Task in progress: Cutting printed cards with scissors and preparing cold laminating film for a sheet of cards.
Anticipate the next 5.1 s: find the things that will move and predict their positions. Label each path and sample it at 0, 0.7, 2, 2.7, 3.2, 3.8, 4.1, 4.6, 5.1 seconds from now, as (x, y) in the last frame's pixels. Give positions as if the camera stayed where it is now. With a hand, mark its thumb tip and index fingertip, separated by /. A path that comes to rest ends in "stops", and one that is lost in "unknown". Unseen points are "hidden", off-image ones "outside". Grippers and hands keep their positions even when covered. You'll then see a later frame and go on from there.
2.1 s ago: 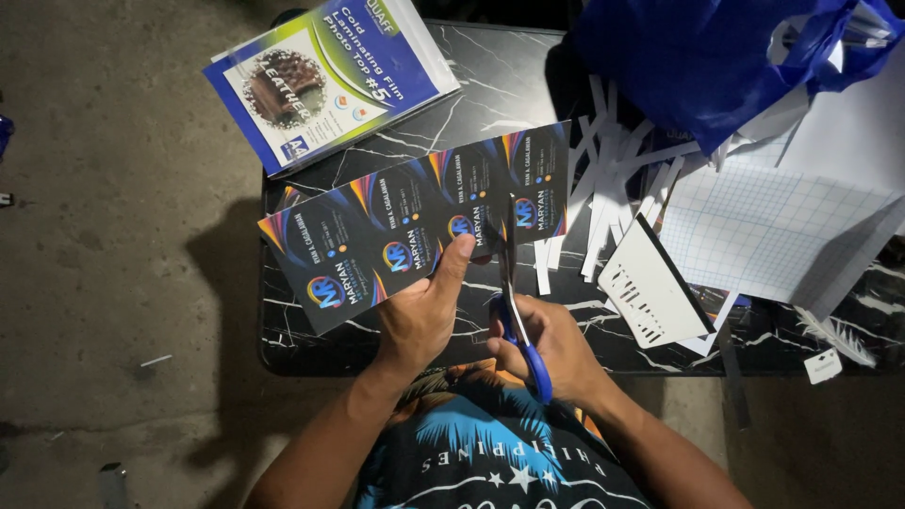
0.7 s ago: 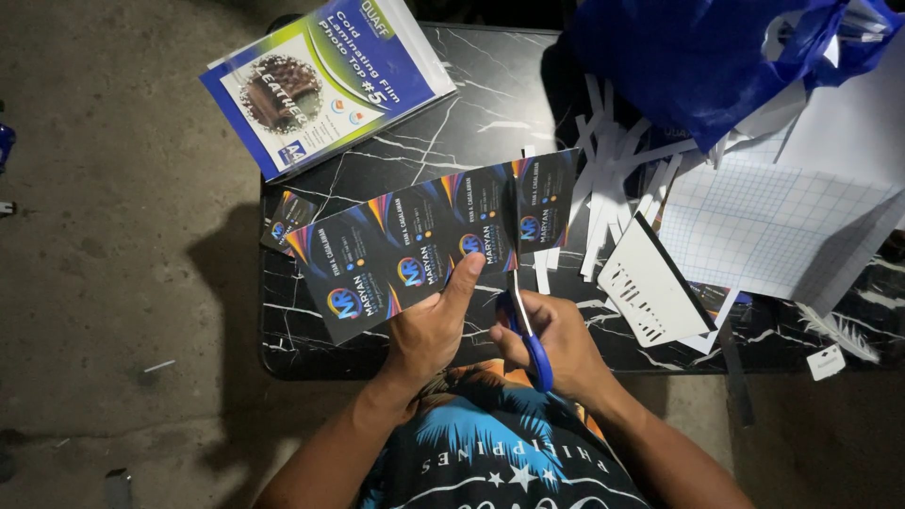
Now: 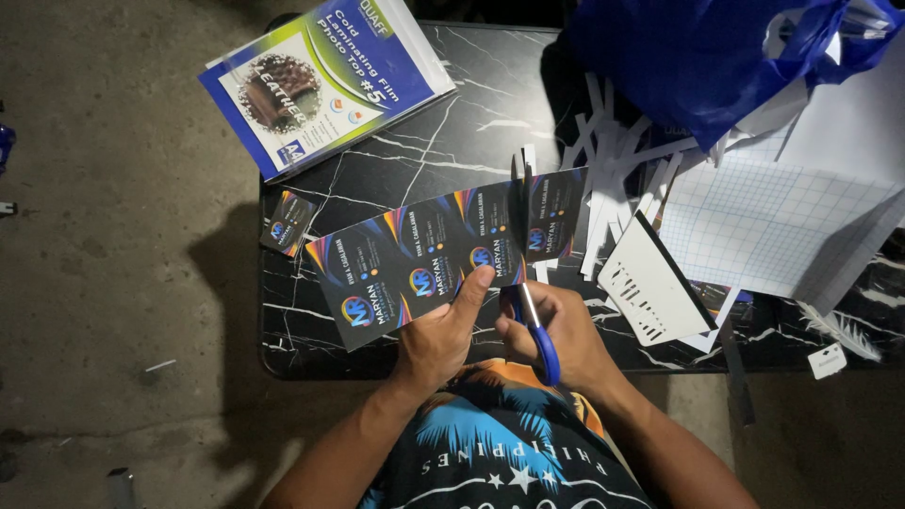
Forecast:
blue-handled scissors: (526, 283) (530, 281) (517, 234) (506, 310) (513, 311) (511, 312) (529, 309) (533, 311) (546, 303)
strip of printed business cards: (441, 254) (425, 270) (429, 255) (453, 212) (461, 213) (462, 215) (477, 213) (484, 219) (491, 218)
left hand: (486, 276)/(485, 262) (489, 286)/(490, 270) (421, 278)/(423, 265) (446, 253)/(445, 240) (451, 256)/(455, 251) (450, 256)/(456, 251) (462, 253)/(461, 238) (461, 260)/(468, 244) (473, 260)/(468, 232)
right hand: (496, 326)/(509, 329) (498, 321)/(492, 305) (488, 267)/(492, 261) (480, 361)/(494, 346) (485, 360)/(501, 348) (486, 361)/(501, 345) (502, 356)/(511, 343) (508, 351)/(515, 343) (525, 341)/(526, 333)

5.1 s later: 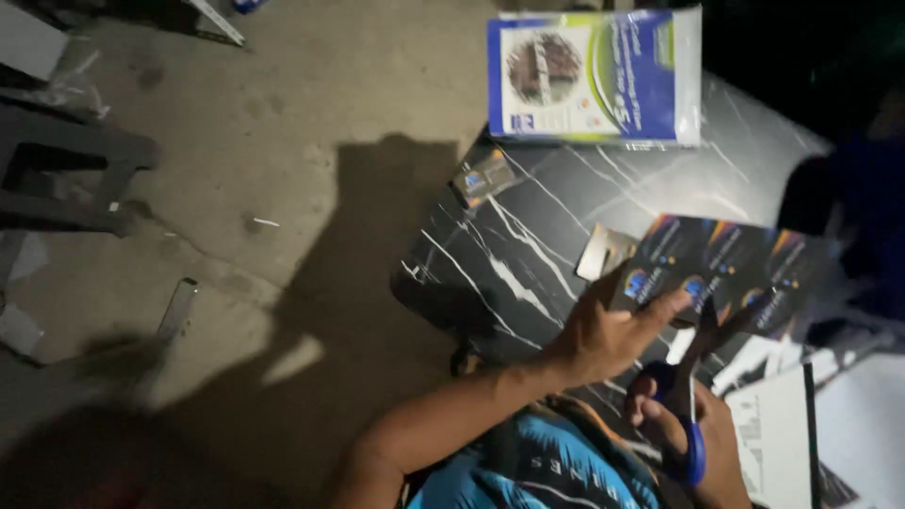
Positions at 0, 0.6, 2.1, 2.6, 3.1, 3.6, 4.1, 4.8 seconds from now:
blue-handled scissors: (686, 379) (678, 389) (661, 379) (689, 372) (685, 368) (699, 366) (707, 366) (627, 326)
strip of printed business cards: (721, 276) (716, 273) (696, 270) (696, 288) (698, 288) (681, 300) (658, 308) (601, 275)
left hand: (681, 303)/(680, 276) (679, 303)/(680, 280) (666, 303)/(661, 296) (667, 320)/(667, 312) (671, 318)/(675, 309) (663, 331)/(665, 322) (663, 341)/(665, 333) (600, 301)/(598, 296)
right hand: (644, 401)/(646, 394) (643, 403)/(645, 398) (621, 401)/(630, 412) (639, 399)/(645, 399) (638, 394)/(642, 405) (649, 387)/(649, 393) (653, 388)/(650, 359) (597, 340)/(597, 349)

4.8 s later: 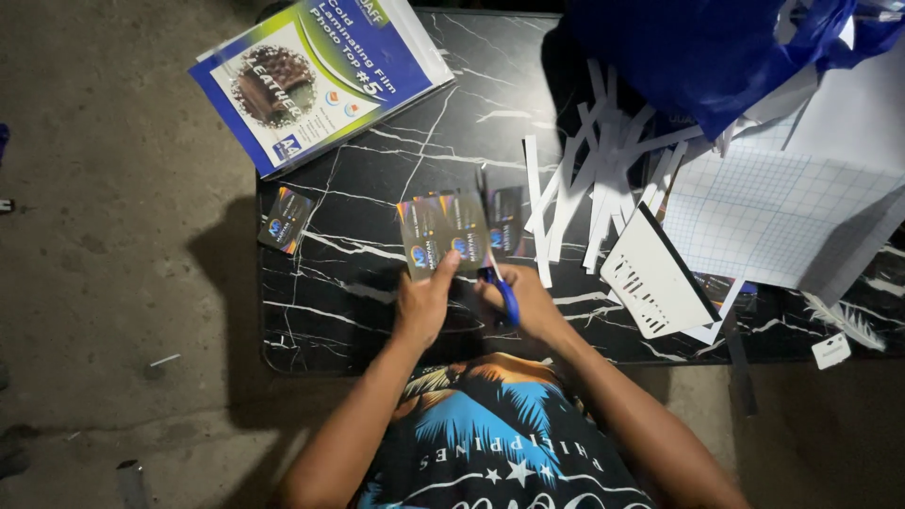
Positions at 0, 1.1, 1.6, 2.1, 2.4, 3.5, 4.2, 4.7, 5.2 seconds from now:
blue-handled scissors: (495, 262) (503, 303) (511, 298) (513, 297) (513, 298) (506, 308) (509, 299) (516, 290) (515, 287)
strip of printed business cards: (445, 232) (454, 193) (492, 190) (496, 190) (497, 191) (492, 216) (494, 217) (500, 226) (499, 233)
left hand: (455, 256)/(456, 251) (443, 228)/(437, 210) (474, 235)/(466, 216) (475, 235)/(469, 214) (476, 236)/(470, 213) (477, 219)/(461, 170) (478, 222)/(468, 174) (490, 231)/(483, 181) (491, 236)/(487, 189)
right hand: (476, 289)/(483, 296) (482, 349)/(493, 332) (487, 345)/(503, 334) (485, 346)/(503, 335) (491, 346)/(504, 335) (488, 355)/(500, 352) (487, 345)/(501, 349) (492, 341)/(505, 334) (489, 336)/(503, 337)

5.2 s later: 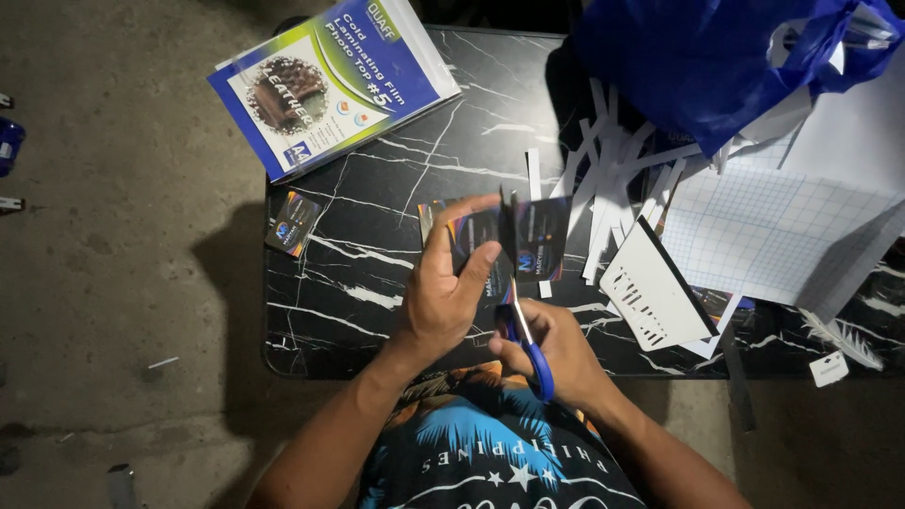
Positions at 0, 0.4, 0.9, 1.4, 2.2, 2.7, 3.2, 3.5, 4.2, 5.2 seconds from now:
blue-handled scissors: (516, 300) (519, 292) (521, 290) (516, 289) (512, 284) (543, 322) (543, 323) (545, 321) (553, 354) (553, 354)
strip of printed business cards: (502, 246) (489, 255) (488, 265) (484, 268) (439, 256) (457, 244) hidden hidden hidden hidden
loose pile of cut business cards: (431, 215) (431, 215) (431, 215) (431, 215) (431, 215) (476, 256) (477, 257) (478, 258) (476, 284) (279, 388)
left hand: (494, 249)/(491, 203) (501, 256)/(497, 208) (503, 263)/(497, 220) (499, 267)/(496, 228) (441, 250)/(431, 240) (462, 252)/(445, 194) (461, 251)/(454, 206) (463, 248)/(453, 208) (468, 262)/(459, 228) (460, 290)/(470, 283)
right hand: (489, 347)/(504, 348) (493, 341)/(497, 336) (497, 337)/(498, 330) (492, 335)/(493, 333) (498, 319)/(512, 301) (570, 353)/(569, 315) (565, 343)/(561, 317) (565, 340)/(562, 315) (525, 283)/(544, 241) (461, 355)/(443, 256)

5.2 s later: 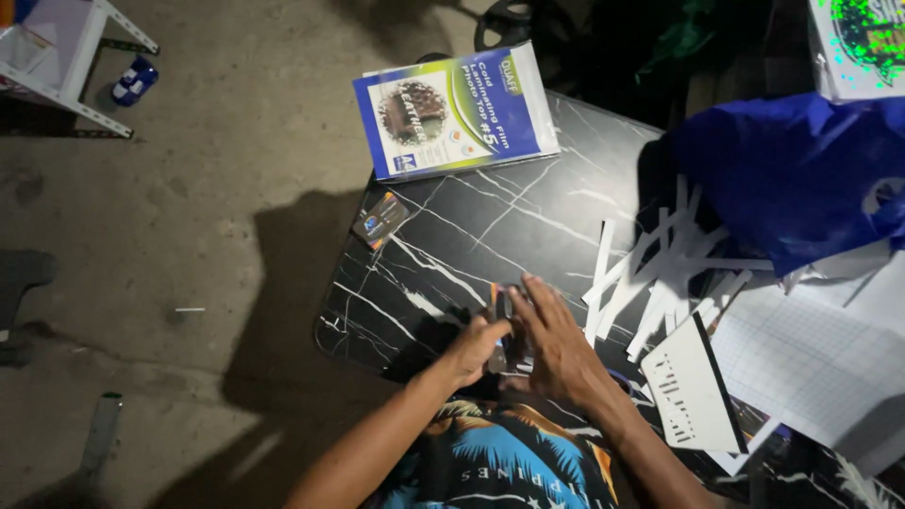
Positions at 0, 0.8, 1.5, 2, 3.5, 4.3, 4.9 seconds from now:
loose pile of cut business cards: (502, 329) (499, 326) (505, 313) (511, 314) (529, 322) (448, 358) (431, 370)
left hand: (515, 322)/(525, 319) (495, 286)/(535, 292) (491, 282)/(526, 290) (489, 283)/(523, 285) (518, 320)/(532, 316) (508, 299)/(529, 292) (510, 301)/(546, 304)
right hand: (505, 382)/(522, 284) (504, 371)/(513, 277) (506, 359)/(506, 307) (497, 365)/(506, 308) (507, 365)/(523, 285) (507, 372)/(516, 312) (509, 375)/(517, 294)

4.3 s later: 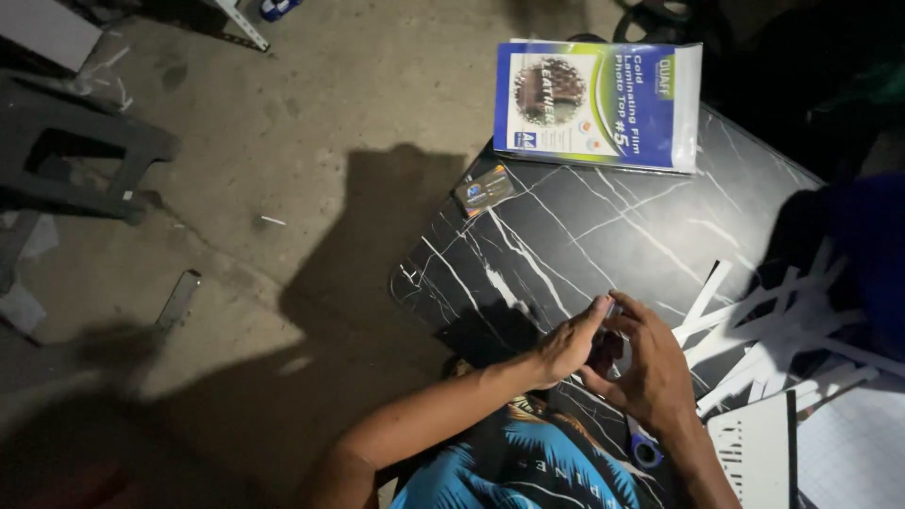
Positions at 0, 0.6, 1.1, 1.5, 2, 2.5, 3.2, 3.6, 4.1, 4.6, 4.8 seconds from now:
loose pile of cut business cards: (608, 339) (604, 342) (611, 348) (617, 322) (598, 326) (589, 324) (589, 318) (524, 261) (462, 192) stops
left hand: (598, 300)/(613, 300) (603, 303)/(631, 317) (615, 335)/(633, 357) (599, 313)/(592, 316) (587, 310)/(595, 314) (566, 304)/(608, 315) (554, 298)/(563, 297) (500, 260)/(501, 262) (440, 195)/(441, 196) (443, 193)/(438, 190) (440, 196)/(432, 190)
right hand: (579, 372)/(610, 316) (578, 375)/(618, 298) (628, 352)/(621, 338) (657, 326)/(652, 318) (612, 356)/(630, 325) (590, 357)/(611, 326) (605, 346)/(621, 312) (592, 346)/(614, 294) (584, 358)/(600, 311) (579, 363)/(594, 319) (579, 367)/(594, 320)

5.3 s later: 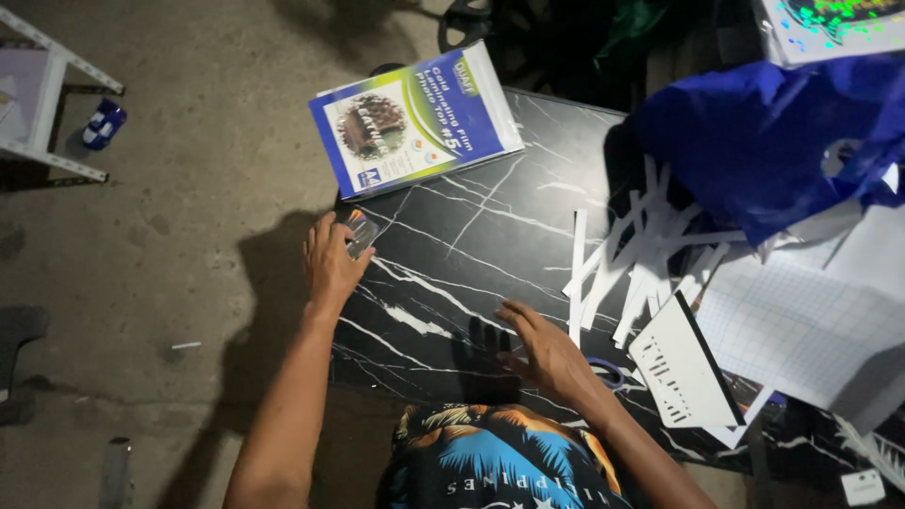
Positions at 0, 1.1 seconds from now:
loose pile of cut business cards: (358, 232) (419, 267)
small stack of business cards: (356, 236) (421, 271)
left hand: (370, 249)/(348, 233) (424, 265)/(414, 268)

